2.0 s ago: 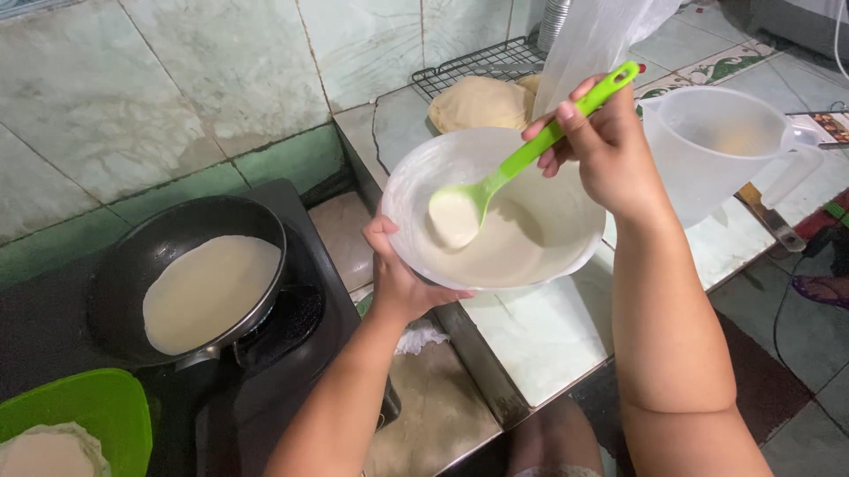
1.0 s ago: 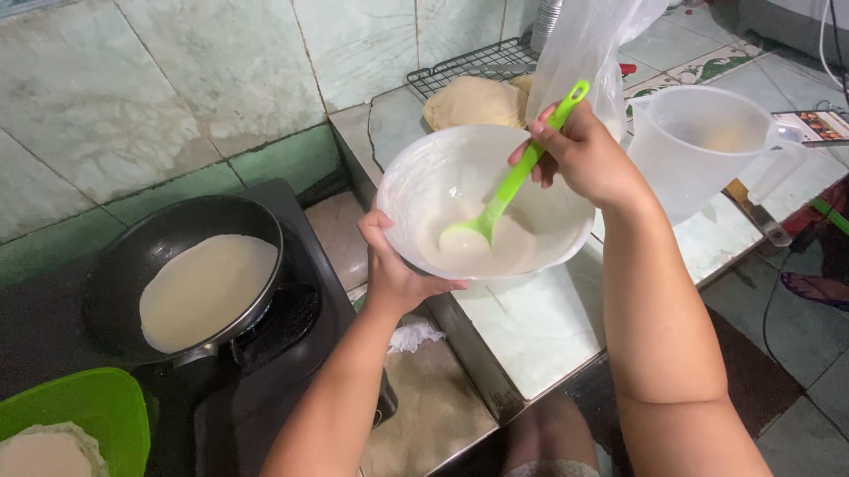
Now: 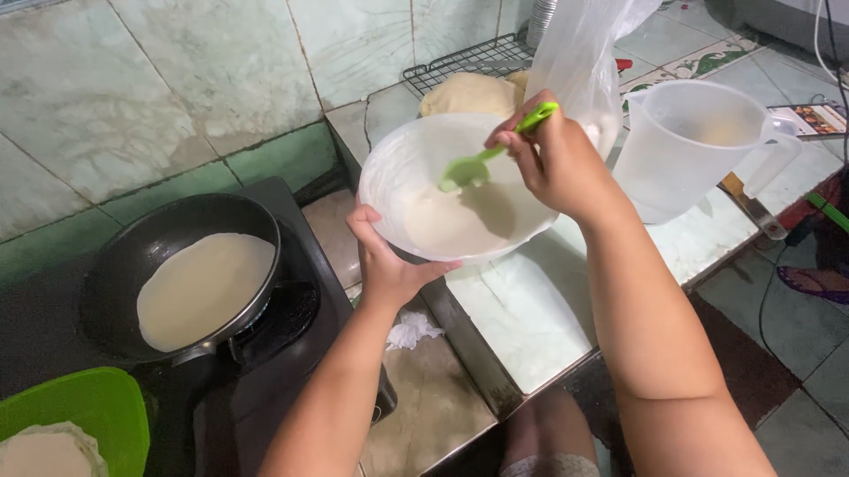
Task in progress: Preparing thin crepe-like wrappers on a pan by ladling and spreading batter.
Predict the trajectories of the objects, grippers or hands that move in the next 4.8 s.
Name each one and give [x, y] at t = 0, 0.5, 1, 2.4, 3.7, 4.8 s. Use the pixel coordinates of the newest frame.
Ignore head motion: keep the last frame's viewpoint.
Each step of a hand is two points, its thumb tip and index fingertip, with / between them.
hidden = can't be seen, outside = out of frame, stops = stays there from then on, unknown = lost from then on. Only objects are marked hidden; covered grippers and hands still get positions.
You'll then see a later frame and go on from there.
green plastic ladle: [491, 152] [491, 180] [490, 135] [490, 176] [487, 173] [514, 154]
right hand: [506, 133]/[521, 122] [526, 118]/[534, 117] [545, 93]/[554, 84] [518, 140]/[532, 125] [519, 121]/[529, 118] [549, 99]/[584, 68]

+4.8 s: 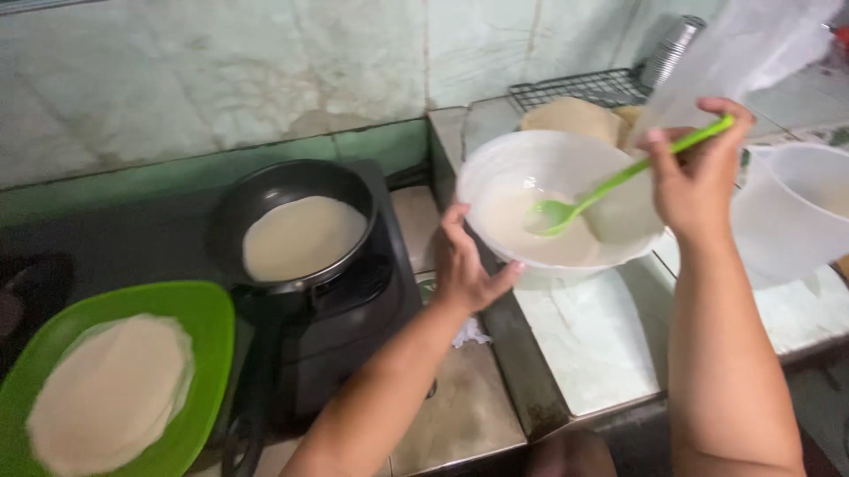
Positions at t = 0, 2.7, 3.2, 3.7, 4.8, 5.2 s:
green plastic ladle: [613, 182] [550, 247] [550, 247] [597, 230] [658, 277] [647, 242]
black frying pan: [292, 228] [91, 402] outside [69, 268] [363, 242] [371, 247]
thin cooked crepe wrapper: [304, 238] [160, 433] [129, 420] stops
left hand: [524, 262]/[463, 207] outside outside outside [376, 400]/[371, 415] [376, 404]/[367, 428]

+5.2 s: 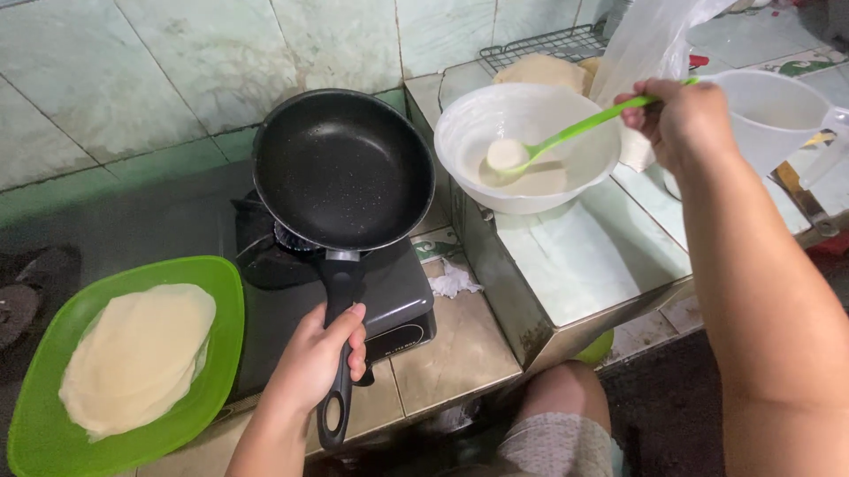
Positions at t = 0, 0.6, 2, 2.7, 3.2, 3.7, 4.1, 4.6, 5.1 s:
green plastic ladle: [573, 131] [567, 112] [571, 114] [570, 96] [571, 91] [568, 86] [456, 85] [344, 114] [311, 129]
black frying pan: [344, 171] [349, 174] [344, 179] [347, 176] [351, 168] [355, 174] [351, 182] [323, 183] [288, 179]
left hand: [360, 307]/[354, 329] [360, 307]/[354, 329] [346, 309]/[341, 323] [345, 292]/[337, 307] [358, 279]/[353, 290] [359, 284]/[355, 294] [352, 289]/[348, 300] [321, 308]/[314, 324] [296, 297]/[286, 318]
right hand: [652, 81]/[638, 91] [617, 69]/[609, 80] [654, 59]/[641, 70] [671, 28]/[657, 38] [673, 23]/[658, 32] [670, 16]/[656, 25] outside/[550, 5] [372, 47]/[373, 60] [342, 67]/[345, 78]

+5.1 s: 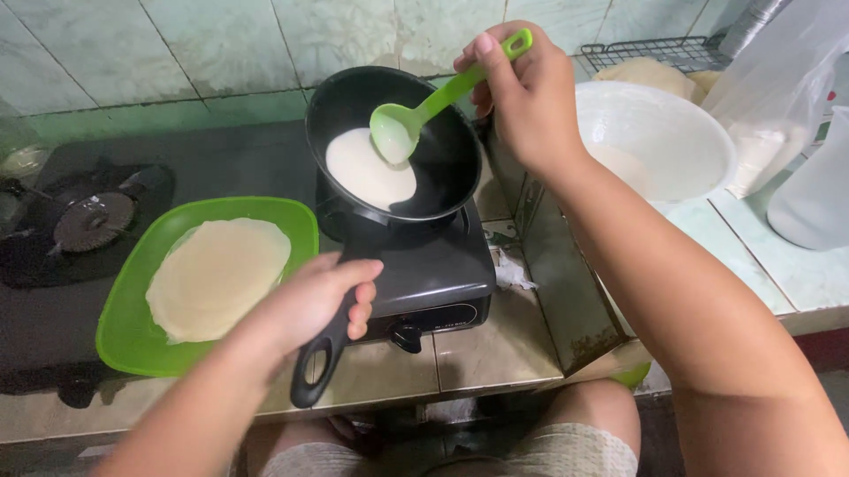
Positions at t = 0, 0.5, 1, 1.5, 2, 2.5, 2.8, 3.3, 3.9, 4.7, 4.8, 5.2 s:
green plastic ladle: [442, 98] [472, 100] [470, 105] [456, 91] [447, 68] [445, 48] [456, 24] [482, 35] [483, 81] [473, 103] [469, 104] [498, 81]
black frying pan: [394, 146] [407, 150] [413, 146] [415, 139] [412, 132] [424, 113] [409, 89] [379, 92] [385, 117] [379, 136] stops
left hand: [378, 264]/[365, 282] [384, 236]/[370, 252] [405, 214]/[396, 230] [410, 217]/[412, 231] [419, 225]/[417, 237] [428, 237]/[422, 252] [428, 244]/[426, 247] [400, 238]/[393, 249] [385, 227]/[377, 251] [373, 217]/[360, 235] [373, 218]/[362, 232] [379, 223]/[373, 232]
right hand: [482, 39]/[477, 51] [494, 60]/[494, 66] [478, 101]/[479, 97] [469, 92]/[469, 84] [464, 67]/[464, 60] [474, 42]/[467, 36] outside outside [547, 46]/[536, 46] [526, 66]/[512, 71] [531, 65]/[517, 72] [578, 45]/[560, 54]

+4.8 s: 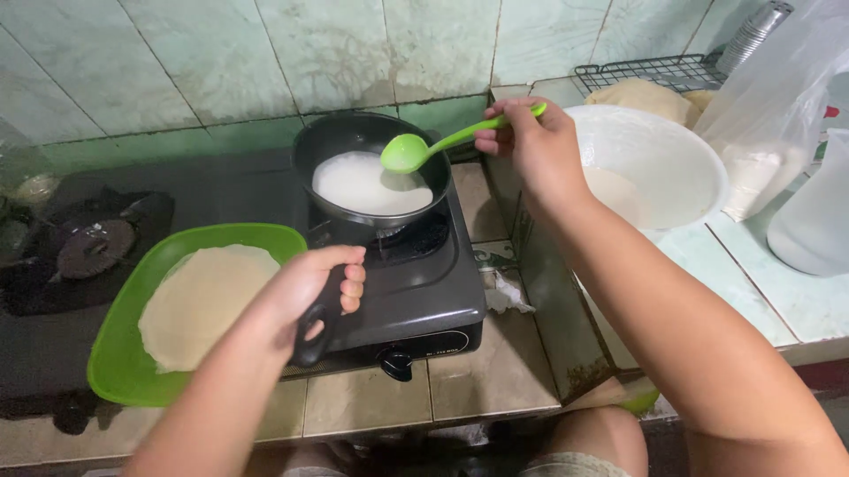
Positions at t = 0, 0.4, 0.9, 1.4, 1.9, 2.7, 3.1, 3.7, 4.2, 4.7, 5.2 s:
green plastic ladle: [454, 139] [481, 118] [715, 62] [709, 117] [711, 120] [668, 141] [692, 162] [679, 134] [697, 133] [646, 150] [690, 169]
left hand: [361, 254]/[350, 268] [368, 256]/[363, 265] [365, 258]/[366, 267] [358, 263]/[364, 273] [345, 268]/[387, 286] [581, 215]/[521, 156] [596, 232]/[538, 163] [597, 236]/[546, 173] stops
right hand: [513, 102]/[500, 108] [557, 83]/[540, 92] outside/[822, 30] [847, 79]/[809, 84] [840, 85]/[801, 87] [730, 96]/[734, 99] [765, 84]/[773, 96] [776, 88]/[781, 86] [767, 90]/[787, 84] [715, 106]/[723, 105] [778, 102]/[787, 105]

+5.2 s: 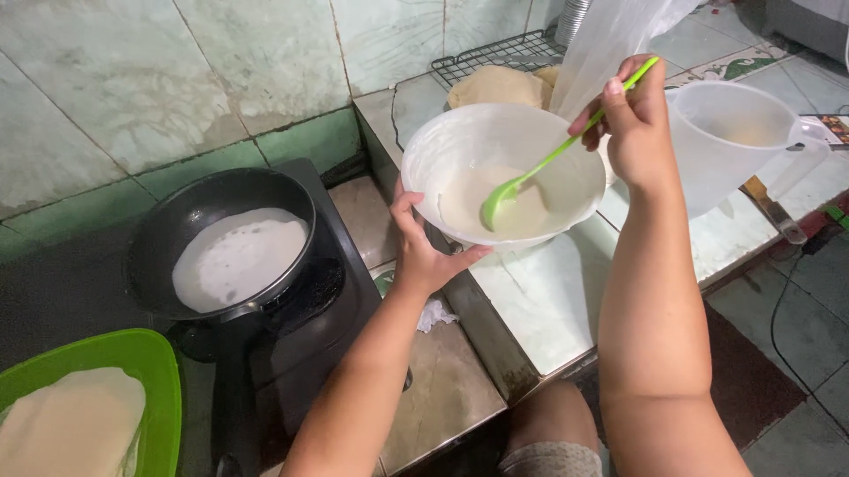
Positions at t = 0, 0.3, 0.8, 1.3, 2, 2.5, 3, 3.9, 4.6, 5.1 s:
green plastic ladle: [554, 154] [529, 135] [556, 163] [542, 125] [547, 134] [540, 142] stops
left hand: [488, 247]/[422, 195] [489, 245]/[423, 195] [488, 247]/[421, 194] [488, 246]/[422, 195] [480, 242]/[405, 175] [483, 242]/[427, 175] [483, 241]/[419, 172] stops
right hand: [611, 78]/[619, 80] [576, 88]/[593, 89] [593, 94]/[610, 92] [614, 70]/[621, 70] [599, 79]/[598, 78] [597, 84]/[579, 101] [604, 84]/[586, 105] [606, 84]/[583, 114] [610, 84]/[585, 114] [588, 93]/[585, 99]

